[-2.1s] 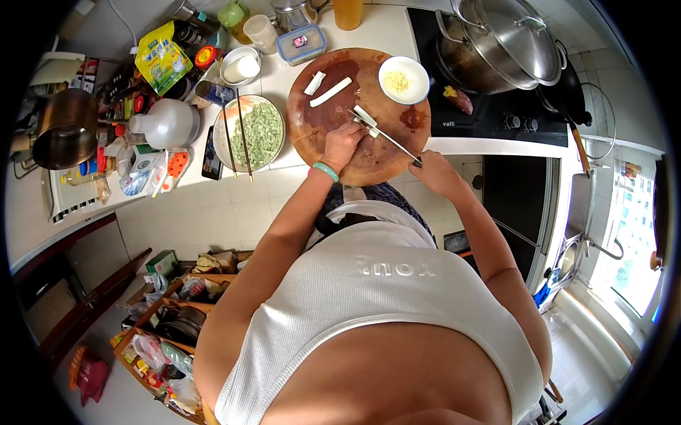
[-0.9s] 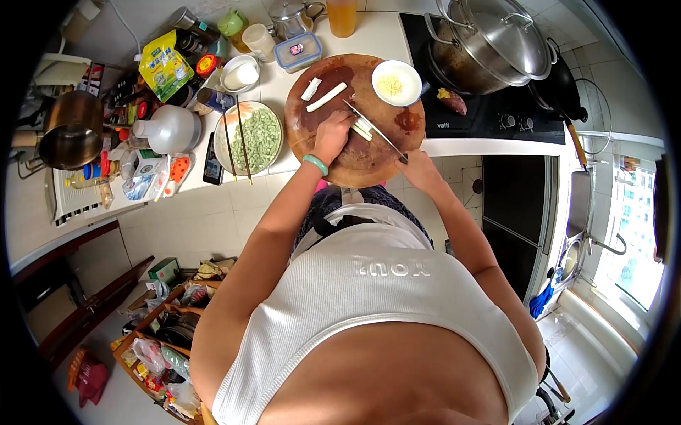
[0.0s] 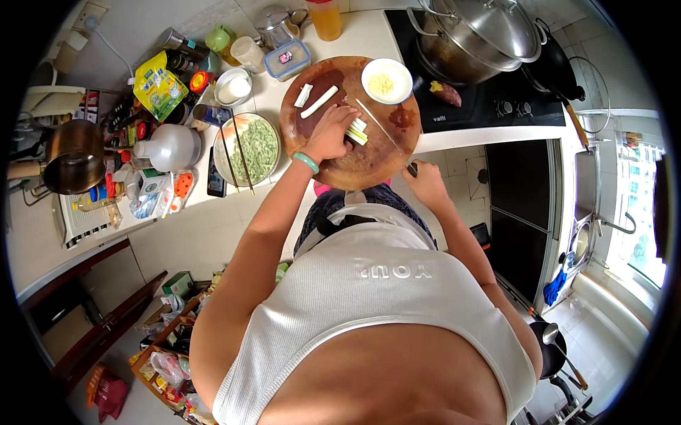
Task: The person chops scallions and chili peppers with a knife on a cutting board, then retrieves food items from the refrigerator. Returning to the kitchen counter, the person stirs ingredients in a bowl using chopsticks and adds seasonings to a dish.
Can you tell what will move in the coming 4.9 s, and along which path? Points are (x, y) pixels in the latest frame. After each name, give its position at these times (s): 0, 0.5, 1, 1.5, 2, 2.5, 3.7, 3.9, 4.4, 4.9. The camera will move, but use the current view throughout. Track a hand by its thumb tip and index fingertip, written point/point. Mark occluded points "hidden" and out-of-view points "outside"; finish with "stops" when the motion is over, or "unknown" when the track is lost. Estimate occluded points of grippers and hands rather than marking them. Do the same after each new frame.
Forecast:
steel cleaver with dark handle: (384, 132) (387, 145) (378, 147) (375, 147) (373, 146) (373, 149) (374, 148) (375, 148) (369, 154) (364, 155)
left hand: (349, 138)/(358, 114) (347, 147)/(348, 133) (346, 148)/(345, 133) (346, 146)/(343, 137) (340, 137)/(340, 133) (346, 149)/(343, 139) (349, 148)/(349, 143) stops
right hand: (402, 168)/(410, 169) (398, 180)/(410, 185) (393, 181)/(403, 182) (390, 183)/(398, 183) (389, 182)/(398, 184) (388, 181)/(400, 187) (390, 183)/(399, 187) (388, 183)/(397, 184) (383, 186)/(394, 186) (382, 186)/(394, 192)

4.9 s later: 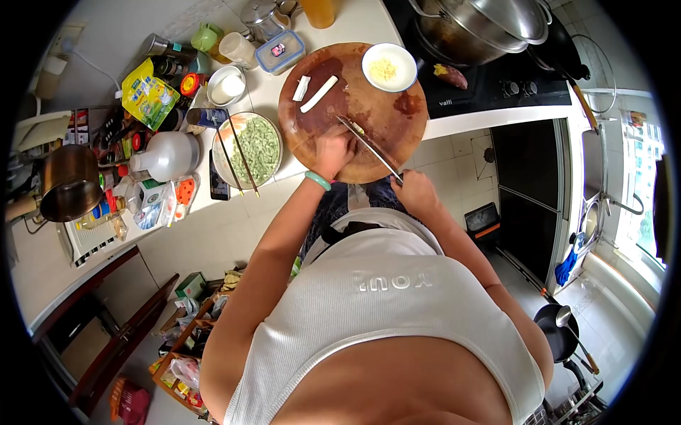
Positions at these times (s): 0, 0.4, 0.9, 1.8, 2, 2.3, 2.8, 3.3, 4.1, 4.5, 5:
steel cleaver with dark handle: (370, 147) (373, 136) (366, 141) (364, 132) (364, 136) (359, 134) (365, 132) (355, 132) (351, 127) (365, 131) (368, 137)
right hand: (392, 179)/(404, 183) (387, 170)/(398, 171) (386, 175)/(399, 175) (381, 167)/(394, 166) (384, 171)/(396, 170) (379, 171)/(392, 172) (383, 167)/(396, 168) (375, 166)/(388, 167) (369, 160)/(384, 161) (382, 165)/(393, 164) (386, 170)/(398, 170)

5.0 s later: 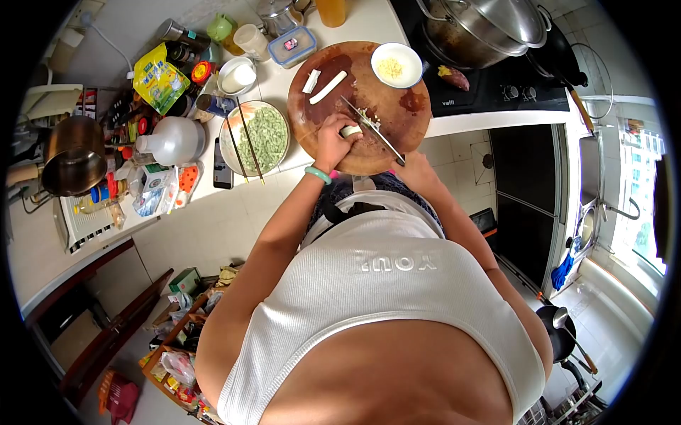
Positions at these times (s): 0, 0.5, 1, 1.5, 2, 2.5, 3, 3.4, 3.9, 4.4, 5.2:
steel cleaver with dark handle: (375, 130) (370, 133) (362, 134) (365, 134) (364, 134) (362, 132) (354, 127) (355, 126) (361, 137) (354, 129) (357, 139)
left hand: (361, 136)/(355, 126) (356, 137)/(355, 132) (355, 137)/(354, 134) (355, 136)/(353, 133) (355, 135)/(352, 135) (356, 138)/(351, 134) (358, 141)/(352, 137) (355, 140)/(349, 136) (356, 139)/(348, 136) (357, 143)/(349, 135) (348, 143)/(349, 141)
right hand: (391, 162)/(402, 163) (386, 165)/(400, 168) (380, 167)/(394, 170) (385, 168)/(398, 169) (384, 168)/(396, 168) (380, 166)/(393, 166) (371, 161)/(386, 158) (373, 159)/(387, 158) (382, 170)/(395, 171) (372, 160)/(384, 162) (379, 170)/(391, 171)

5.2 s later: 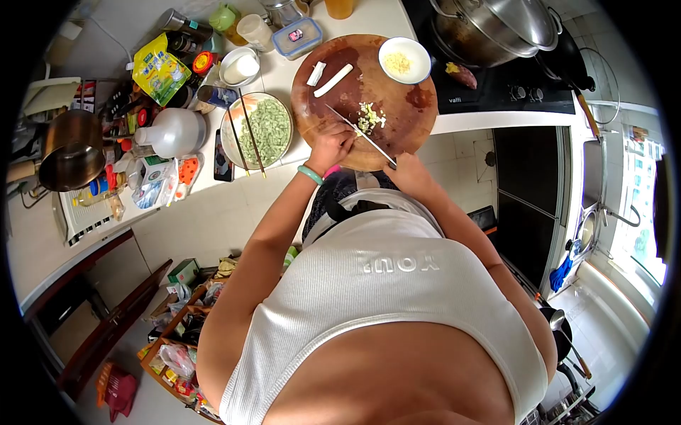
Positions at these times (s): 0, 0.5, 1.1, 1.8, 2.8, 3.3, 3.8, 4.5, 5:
steel cleaver with dark handle: (362, 134) (361, 125) (361, 127) (361, 128) (361, 132) (367, 126) (395, 158) (395, 132) (411, 77)
bunch of split scallion pieces: (367, 120) (368, 118) (368, 118) (369, 119) (367, 119) (366, 118) (368, 121) (388, 132) (405, 66)
left hand: (353, 137)/(353, 136) (354, 137)/(352, 135) (354, 138)/(352, 135) (353, 137)/(351, 136) (352, 138)/(349, 136) (357, 133)/(353, 131) (354, 111)/(359, 103) (388, 110)/(400, 130) (421, 47)/(431, 57)
right hand: (383, 166)/(396, 168) (381, 160)/(393, 159) (379, 161)/(393, 161) (379, 163)/(392, 163) (380, 166)/(393, 168) (384, 157)/(394, 159) (429, 172)/(438, 155) (418, 150)/(436, 135) (436, 100)/(449, 95)

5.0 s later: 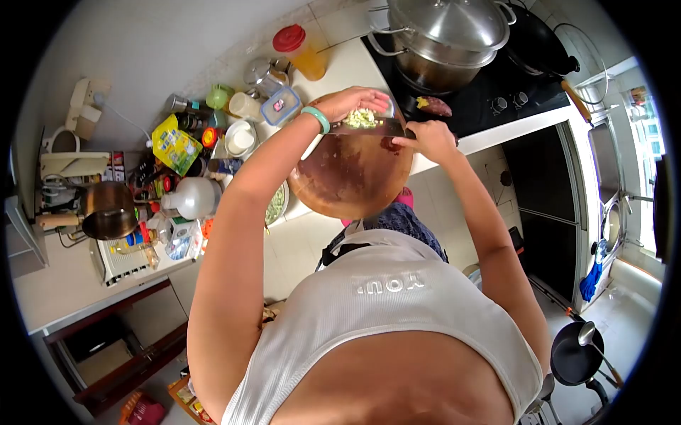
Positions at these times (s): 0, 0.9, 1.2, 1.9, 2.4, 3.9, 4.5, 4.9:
steel cleaver with dark handle: (369, 126) (375, 118) (374, 120) (374, 121) (371, 124) (351, 175) (338, 189) (338, 189)
bunch of split scallion pieces: (362, 118) (370, 115) stops
left hand: (373, 95)/(388, 100) (359, 109)/(364, 105) (357, 113)/(363, 111) (366, 106)/(372, 105) (374, 104)/(378, 102) (370, 93)/(375, 87) (375, 107)/(385, 105) (387, 92)/(387, 81)
right hand: (395, 143)/(412, 132) (398, 139)/(413, 131) (395, 139)/(410, 130) (391, 141)/(409, 133) (389, 145)/(409, 135) (377, 183)/(379, 171) (511, 136)/(518, 108) unknown

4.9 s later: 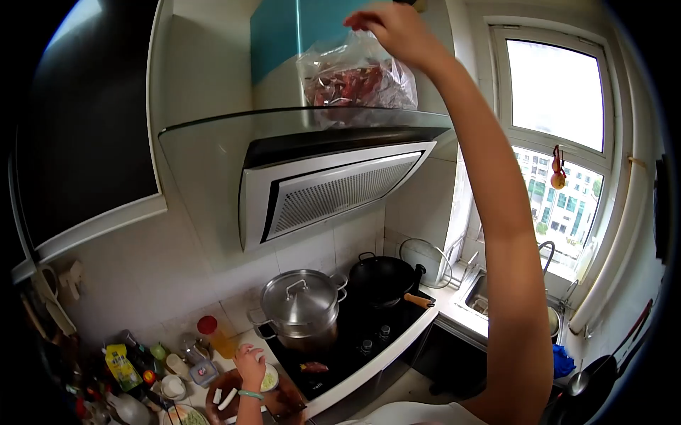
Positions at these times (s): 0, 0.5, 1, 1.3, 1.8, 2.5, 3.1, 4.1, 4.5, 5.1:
dried red chili pepper: hidden hidden hidden hidden hidden hidden hidden (325, 41) (302, 161) (225, 388)
left hand: (264, 360)/(262, 353) (268, 372)/(268, 365) (270, 368)/(271, 362) (269, 367)/(270, 361) (267, 366)/(269, 360) (268, 371)/(270, 365) (269, 374)/(271, 368) (266, 375)/(268, 369) (257, 355)/(254, 350) (232, 388)/(235, 385)
right hand: (364, 25)/(347, 21) (347, 45)/(336, 51) (333, 56)/(332, 61) (331, 60)/(334, 58) (330, 63)/(333, 62) (329, 45)/(327, 44) (348, 52)/(349, 52) (331, 32)/(326, 27) (332, 168)/(323, 143) (237, 393)/(236, 385)

